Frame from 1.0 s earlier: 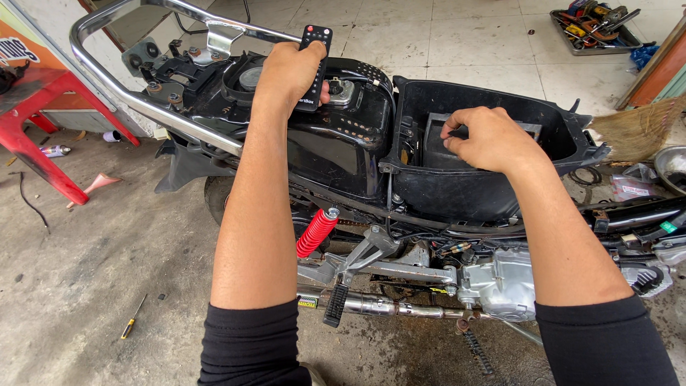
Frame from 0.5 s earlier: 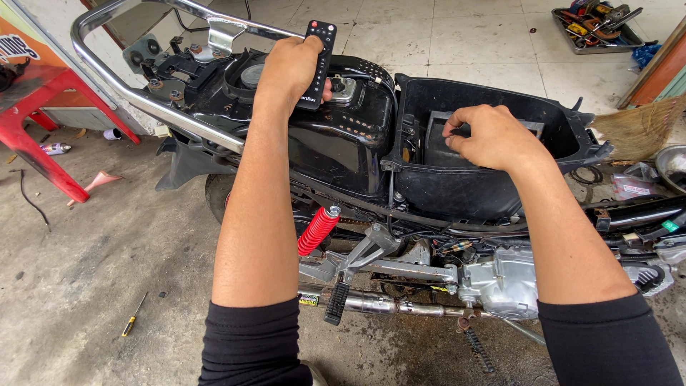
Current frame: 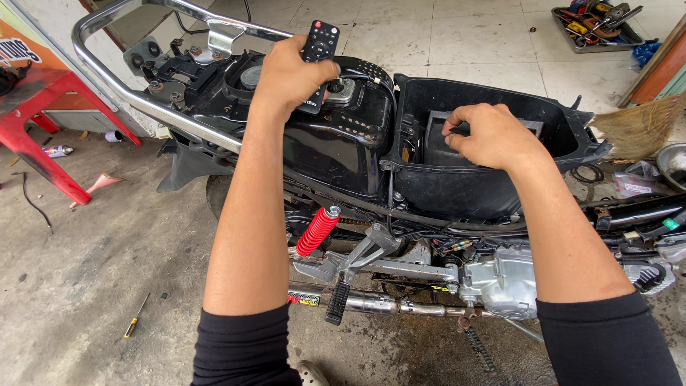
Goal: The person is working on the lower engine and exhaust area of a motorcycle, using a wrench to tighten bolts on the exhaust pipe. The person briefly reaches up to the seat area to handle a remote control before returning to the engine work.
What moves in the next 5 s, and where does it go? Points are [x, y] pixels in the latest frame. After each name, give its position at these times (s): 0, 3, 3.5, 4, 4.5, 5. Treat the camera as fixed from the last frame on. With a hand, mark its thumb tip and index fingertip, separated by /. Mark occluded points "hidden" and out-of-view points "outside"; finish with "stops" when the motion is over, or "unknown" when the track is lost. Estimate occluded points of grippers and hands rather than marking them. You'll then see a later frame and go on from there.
black remote control: [317, 64] [306, 90] stops
left hand: [334, 69]/[328, 64] [478, 345]/[448, 291] [464, 335]/[456, 296] [439, 333]/[435, 326] [460, 314]/[445, 310] [457, 313]/[448, 308]
right hand: [450, 138]/[446, 139] outside [497, 287]/[492, 283] [483, 292]/[482, 300] [474, 278]/[474, 288] [480, 281]/[480, 296]

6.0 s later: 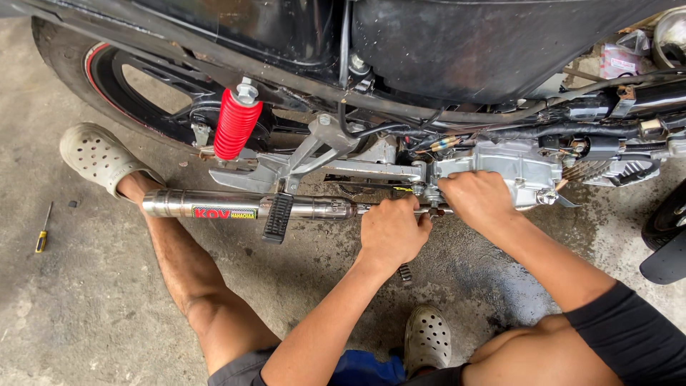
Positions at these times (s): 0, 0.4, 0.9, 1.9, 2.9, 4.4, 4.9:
left hand: [426, 221]/[416, 215] [423, 220]/[415, 215] [426, 217]/[412, 214] [425, 219]/[417, 212] [451, 237]/[444, 221] [410, 220]/[399, 204] [418, 222]/[406, 204]
right hand: [456, 194]/[454, 198] [466, 192]/[456, 194] [499, 229]/[452, 184] [472, 236]/[447, 198] [442, 207]/[439, 211] [441, 226]/[428, 199] [451, 221]/[434, 201]

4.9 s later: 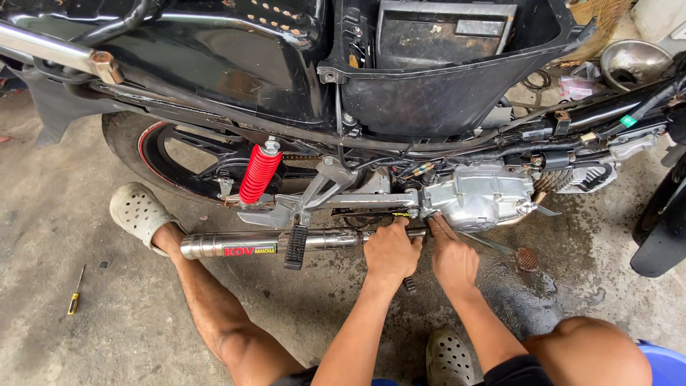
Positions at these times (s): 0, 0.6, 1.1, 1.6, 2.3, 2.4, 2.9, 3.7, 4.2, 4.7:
right hand: [447, 238]/[430, 223] [431, 241]/[422, 230] [428, 236]/[417, 225] [434, 232]/[419, 221] [438, 234]/[432, 217] [432, 233]/[422, 222] [439, 231]/[426, 225] [437, 237]/[425, 229] [426, 234]/[419, 230] [425, 231]/[417, 234]

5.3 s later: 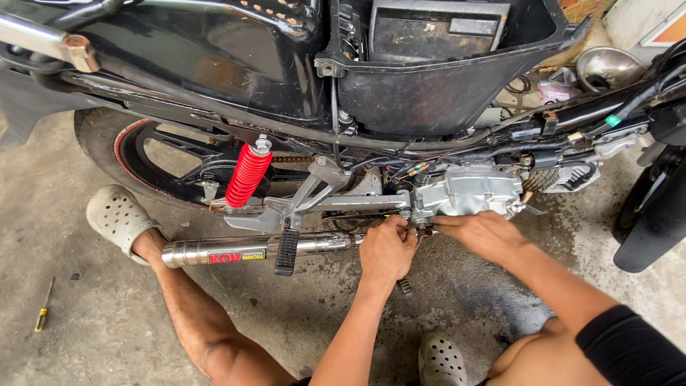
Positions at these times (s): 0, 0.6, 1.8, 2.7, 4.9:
left hand: [413, 235]/[407, 228] [414, 236]/[406, 230] [421, 229]/[409, 226] [416, 233]/[410, 227] [411, 244]/[397, 238]
right hand: [472, 233]/[445, 232] [463, 229]/[446, 241] [453, 223]/[443, 223] [456, 229]/[447, 239] unknown

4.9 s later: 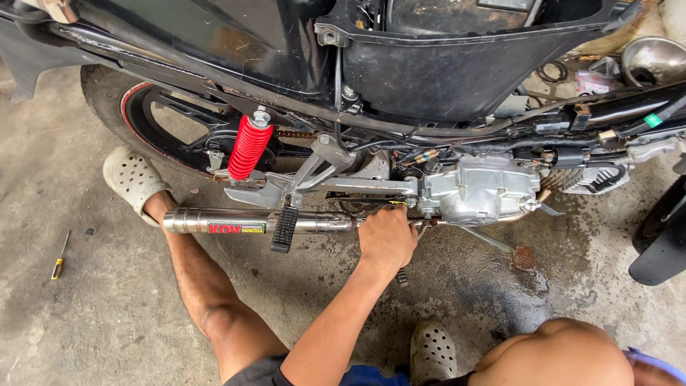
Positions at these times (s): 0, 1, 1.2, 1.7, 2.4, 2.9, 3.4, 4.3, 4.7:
left hand: [413, 231]/[400, 224] [409, 221]/[402, 213] [408, 219]/[402, 212] [410, 220]/[404, 213] [440, 219]/[440, 186] [437, 214]/[452, 174] [436, 212]/[452, 177] [443, 202]/[444, 192] [446, 206]/[443, 205]

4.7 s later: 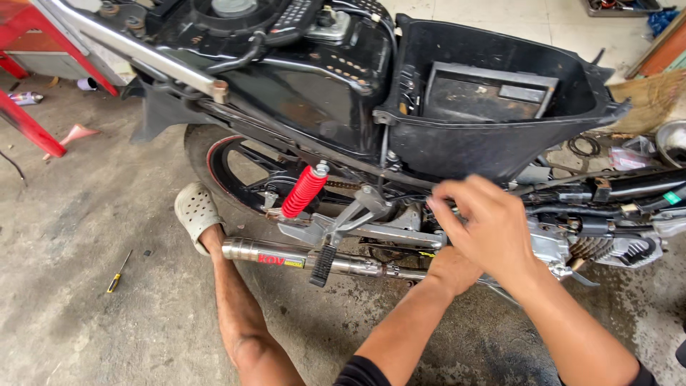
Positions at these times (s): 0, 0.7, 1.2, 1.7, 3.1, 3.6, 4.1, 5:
right hand: [434, 199]/[434, 195] [326, 8]/outside [342, 22]/outside [517, 248]/[524, 245] outside unknown

